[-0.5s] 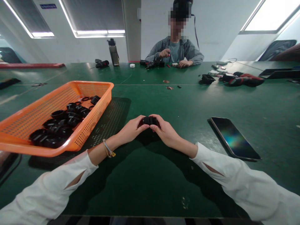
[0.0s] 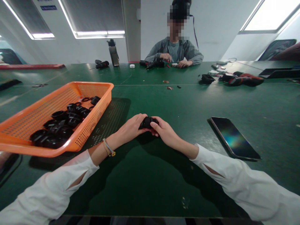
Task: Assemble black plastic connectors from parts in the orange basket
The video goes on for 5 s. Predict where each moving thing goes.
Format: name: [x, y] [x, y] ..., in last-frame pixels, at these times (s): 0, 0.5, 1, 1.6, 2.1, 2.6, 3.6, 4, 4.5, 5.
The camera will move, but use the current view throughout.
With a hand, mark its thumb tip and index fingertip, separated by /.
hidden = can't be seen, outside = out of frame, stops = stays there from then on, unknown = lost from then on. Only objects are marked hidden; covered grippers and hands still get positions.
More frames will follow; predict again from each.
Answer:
left hand: [148, 129]/[148, 121] [148, 125]/[147, 119] [149, 123]/[149, 122] [149, 124]/[149, 123] [149, 130]/[148, 120] [149, 125]/[147, 123] [151, 126]/[149, 124] [152, 128]/[150, 125] [150, 130]/[149, 122] [148, 129]/[148, 120]
right hand: [149, 123]/[147, 121] [150, 125]/[146, 115] [152, 126]/[147, 117] [150, 123]/[148, 121] [150, 121]/[150, 126] [150, 126]/[147, 118] [150, 122]/[149, 120] [151, 123]/[148, 121] [150, 122]/[148, 121] [151, 121]/[150, 126]

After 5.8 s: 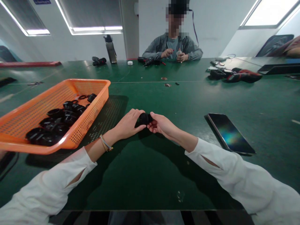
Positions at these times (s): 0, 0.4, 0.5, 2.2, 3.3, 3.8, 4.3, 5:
black plastic elbow connector: [145, 119] [145, 118] [145, 117] [177, 99] [185, 99] stops
right hand: [150, 113]/[148, 121] [146, 124]/[143, 114] [146, 123]/[143, 114] [172, 102]/[175, 96] [181, 102]/[188, 96] [181, 102]/[186, 97] [181, 101]/[188, 95] [161, 110]/[156, 107]

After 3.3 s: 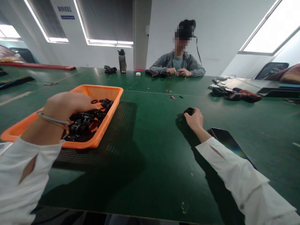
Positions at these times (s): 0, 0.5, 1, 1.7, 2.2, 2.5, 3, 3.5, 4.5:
black plastic connector body: hidden hidden hidden hidden [146, 131] [145, 129] [144, 124] [149, 124] [148, 125]
right hand: [186, 114]/[192, 109] [185, 114]/[190, 109] [186, 113]/[193, 108] [168, 120]/[163, 117] [154, 130]/[150, 123] [159, 127]/[158, 120] [160, 127]/[159, 121] [159, 130]/[157, 122] [157, 129]/[156, 123]

